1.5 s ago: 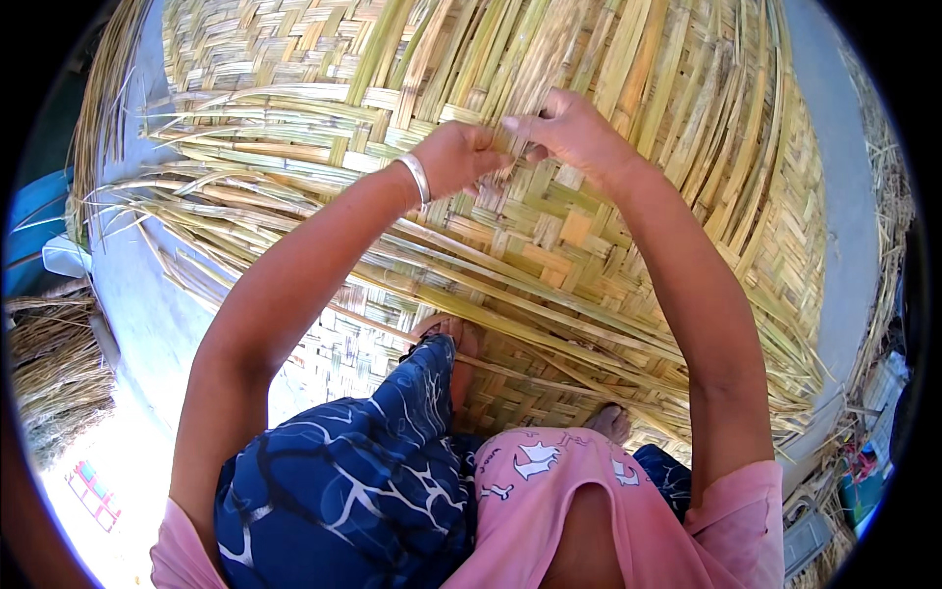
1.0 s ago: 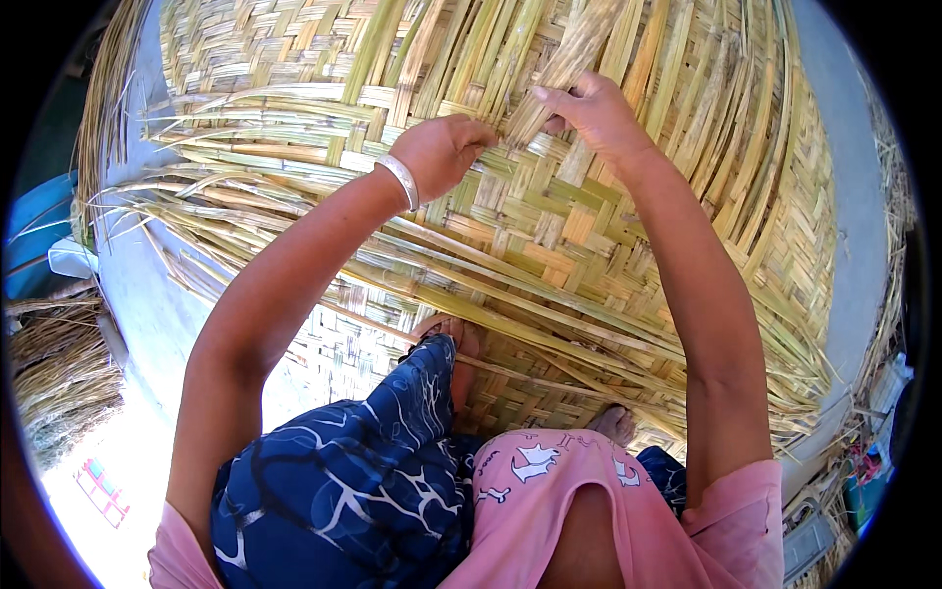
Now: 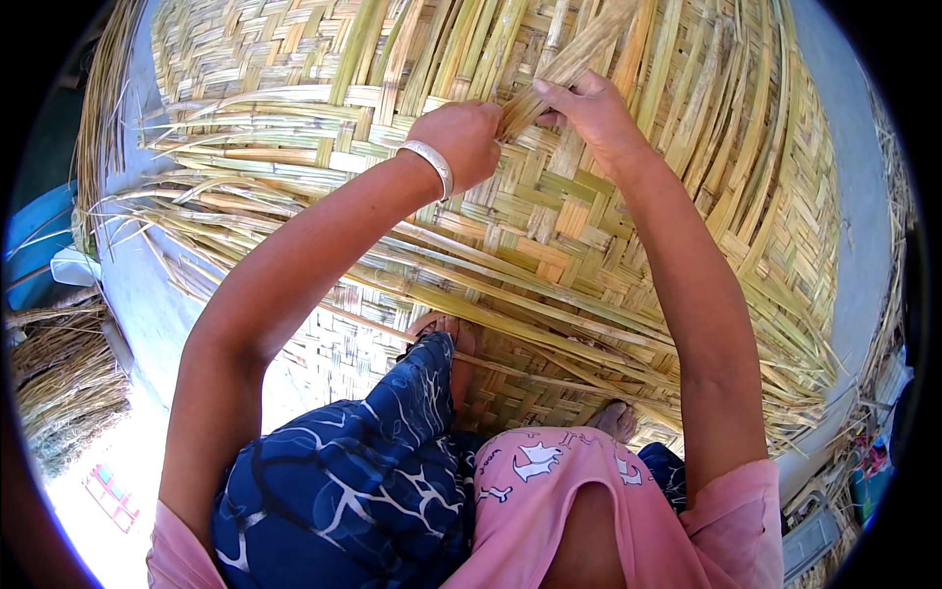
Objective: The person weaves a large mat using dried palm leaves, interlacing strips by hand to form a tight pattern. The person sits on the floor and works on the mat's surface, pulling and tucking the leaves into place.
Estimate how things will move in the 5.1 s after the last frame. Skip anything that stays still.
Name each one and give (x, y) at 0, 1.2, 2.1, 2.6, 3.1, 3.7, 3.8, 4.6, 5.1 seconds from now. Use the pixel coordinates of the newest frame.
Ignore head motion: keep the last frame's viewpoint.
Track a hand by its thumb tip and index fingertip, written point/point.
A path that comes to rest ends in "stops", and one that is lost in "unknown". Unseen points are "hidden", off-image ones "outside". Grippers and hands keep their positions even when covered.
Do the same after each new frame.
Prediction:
wide pale palm strip: (571, 62) (568, 66) (555, 66) (543, 61) (537, 62) (545, 56) (547, 54) (533, 60) (517, 50)
left hand: (484, 137)/(484, 136) (495, 127)/(498, 117) (501, 130)/(493, 121) (493, 124)/(482, 114) (473, 136)/(488, 135) (485, 135)/(486, 133) (490, 135)/(486, 133) (501, 138)/(482, 136) (499, 72)/(500, 62)
right hand: (533, 83)/(543, 87) (528, 102)/(537, 111) (525, 90)/(540, 105) (520, 83)/(538, 100) (516, 83)/(536, 95) (521, 80)/(541, 94) (521, 81)/(542, 96) (512, 88)/(531, 100) (495, 91)/(509, 92)

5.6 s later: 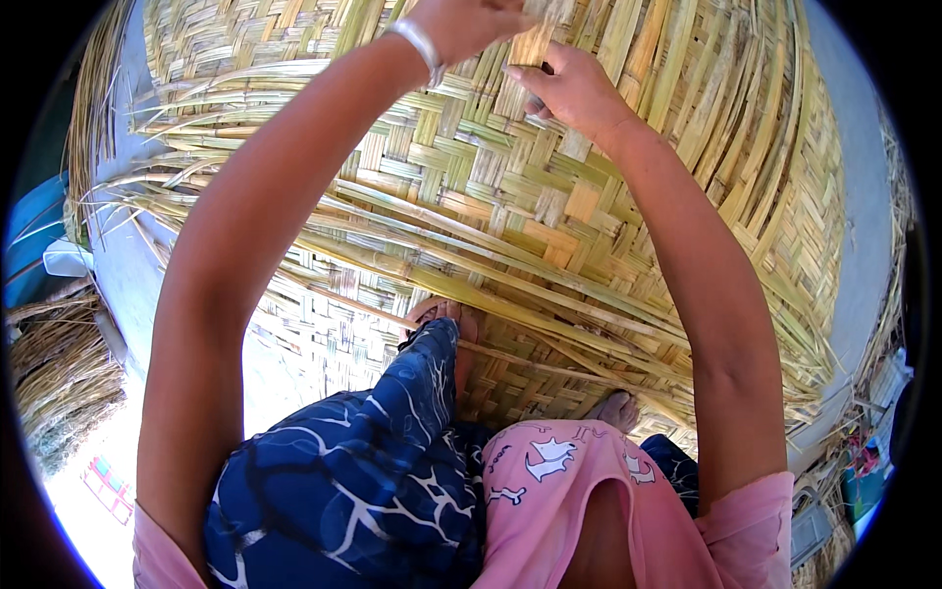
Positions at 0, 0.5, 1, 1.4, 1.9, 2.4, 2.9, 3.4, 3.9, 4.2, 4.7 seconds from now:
wide pale palm strip: (533, 32) (501, 43) (503, 40) (511, 37) (535, 34) (526, 31) (528, 33) (642, 58) stops
thin green palm strip: hidden hidden hidden hidden hidden hidden hidden hidden (587, 256) (633, 222) (584, 167)
left hand: (522, 29)/(514, 24) (468, 140)/(486, 126) (464, 136)/(488, 121) (469, 133)/(483, 121) (493, 112)/(485, 103) (506, 109)/(482, 97) (515, 110)/(481, 97) (526, 181)/(500, 167) (525, 255)/(530, 245) (550, 245)/(537, 241) (575, 238)/(581, 215)
right hand: (510, 70)/(530, 81) (500, 77)/(520, 73) (496, 76)/(528, 76) (501, 72)/(528, 72) (510, 72)/(531, 81) outside (551, 3)/outside (689, 286)/(685, 266) (661, 423)/(664, 407) (676, 384)/(664, 373) (672, 391)/(659, 382)

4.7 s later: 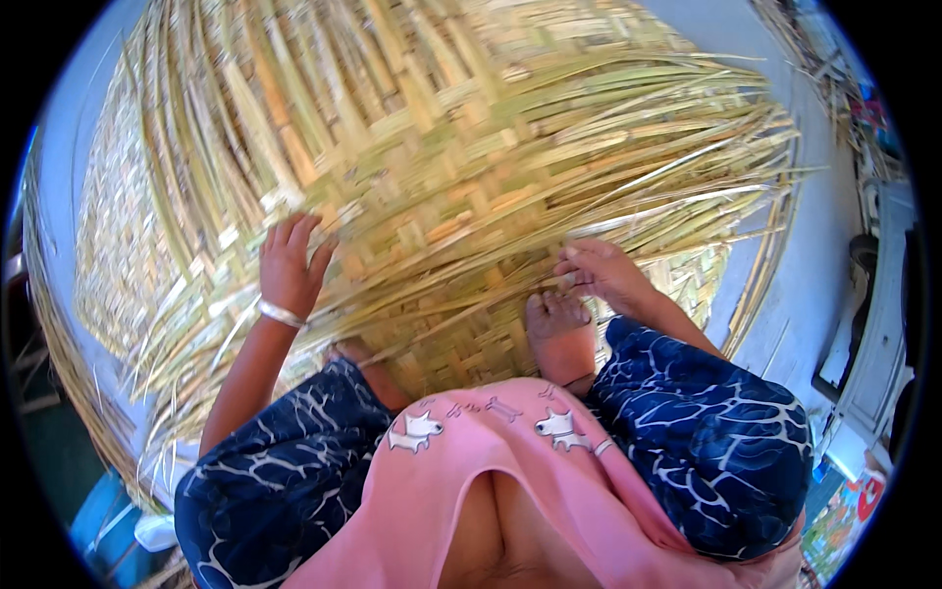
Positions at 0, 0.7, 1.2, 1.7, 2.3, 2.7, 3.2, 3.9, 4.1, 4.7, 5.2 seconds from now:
long tan palm strip: hidden (459, 308) (475, 299) (434, 187) (640, 73) (803, 110) (698, 49) (158, 140) (160, 132) (171, 139) (180, 161)
left hand: (332, 241)/(321, 227) (393, 340)/(389, 321) (405, 354)/(403, 337) (339, 255)/(330, 250) unknown
right hand: (570, 249)/(560, 255) (559, 273)/(550, 290) (567, 259)/(552, 269) (601, 107)/(566, 115) (565, 191)/(565, 189) (823, 50)/(821, 50) unknown

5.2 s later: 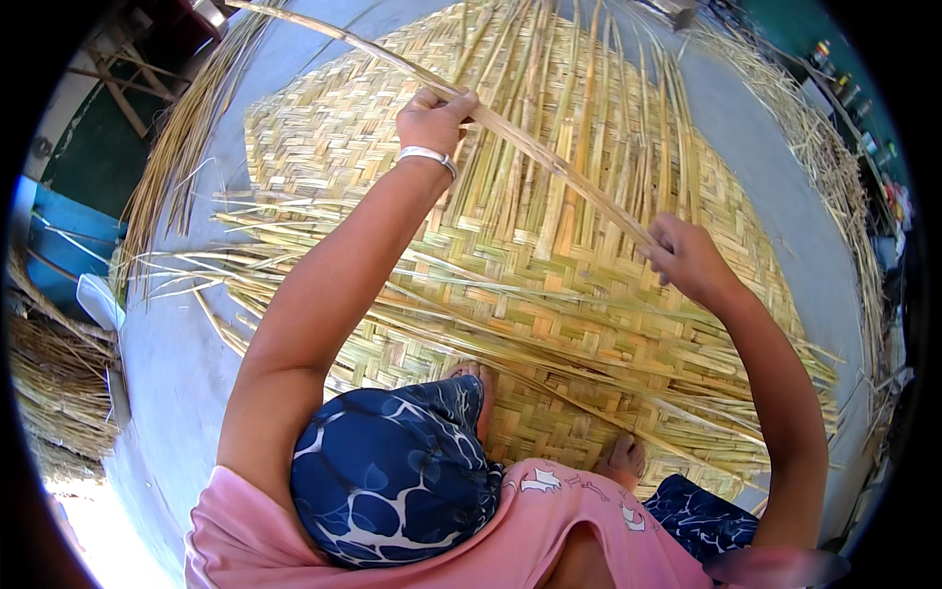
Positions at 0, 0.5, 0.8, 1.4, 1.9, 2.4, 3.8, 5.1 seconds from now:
long tan palm strip: (559, 166) (535, 170) (517, 191) (666, 249) (549, 174) (549, 167) (440, 163) (426, 185)
left hand: (473, 94)/(467, 98) (371, 110)/(370, 115) (347, 131)/(354, 141) (479, 175)/(463, 177) (487, 183)/(468, 178) (486, 159)/(476, 163) (361, 137)/(371, 139) (317, 170)/(315, 181)
right hand: (647, 248)/(659, 251) (707, 281)/(714, 280) (694, 283)/(695, 278) (671, 225)/(671, 228) (543, 173)/(543, 184) (542, 179)/(538, 181) (534, 195)/(538, 201) (555, 207)/(560, 211)

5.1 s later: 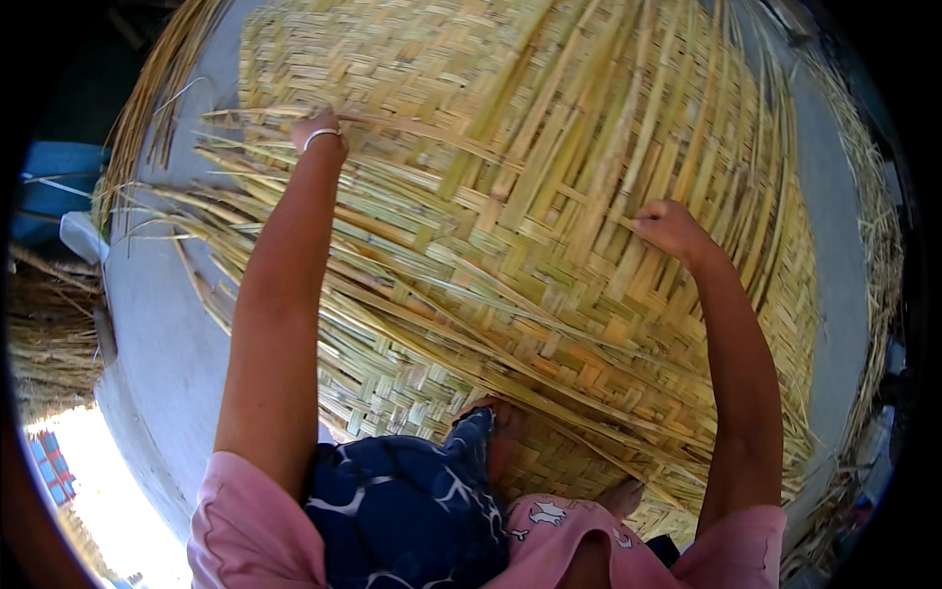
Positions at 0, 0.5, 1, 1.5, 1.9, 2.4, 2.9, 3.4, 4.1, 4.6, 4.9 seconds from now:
long tan palm strip: (478, 150) (565, 191) (570, 194) (573, 194) (571, 192) (565, 193) (564, 193) (563, 194) (554, 212) (544, 226) (555, 232)
left hand: (329, 102)/(325, 114) (512, 156)/(502, 150) (514, 147)/(498, 143) (515, 154)/(496, 148) (518, 155)/(493, 153) (508, 153)/(478, 147) (489, 146)/(458, 140) (490, 144)/(458, 140) (484, 173)/(454, 166) (511, 224)/(525, 180) (542, 256)/(552, 209)
right hand: (637, 224)/(639, 228) (638, 221)/(638, 222) (659, 236)/(660, 235) (667, 239)/(669, 240) (673, 209)/(676, 212) (652, 227)/(664, 238) (647, 225)/(652, 257) (647, 229)/(650, 254) (640, 259)/(644, 262) (621, 258)/(631, 264) (621, 253)/(632, 259)

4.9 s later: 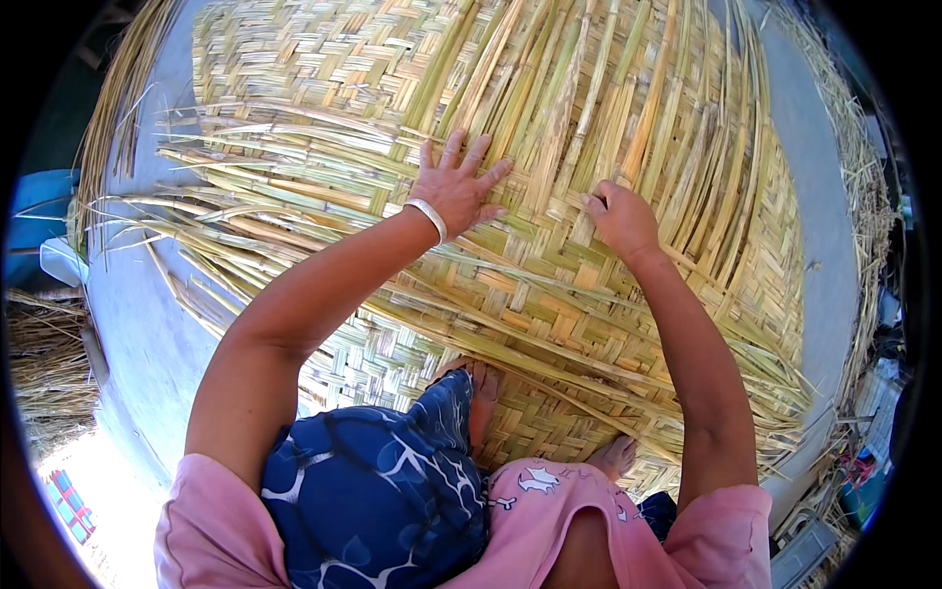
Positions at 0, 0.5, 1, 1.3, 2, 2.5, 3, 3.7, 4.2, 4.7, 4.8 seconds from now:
long tan palm strip: (515, 183) (528, 175) (497, 169) (441, 145) (406, 128) (485, 77) (493, 83) (391, 113) (362, 117) (335, 120) (333, 119)
left hand: (503, 208)/(509, 159) (504, 197)/(503, 152) (395, 115)/(388, 119) (353, 106)/(366, 109) (385, 28)/(405, 39) (436, 116)/(419, 117) (441, 106)/(443, 102) (385, 92)/(387, 79) (318, 93)/(318, 77) (184, 124)/(191, 127) (189, 126)/(198, 132)
right hand: (587, 198)/(599, 205) (594, 203)/(607, 204) (595, 206)/(605, 206) (552, 180)/(544, 167) (437, 152)/(451, 146) (455, 130)/(462, 134) (458, 132)/(461, 134) (454, 145)/(453, 134) (462, 169)/(447, 151) (463, 204)/(460, 190) (464, 185)/(472, 182)

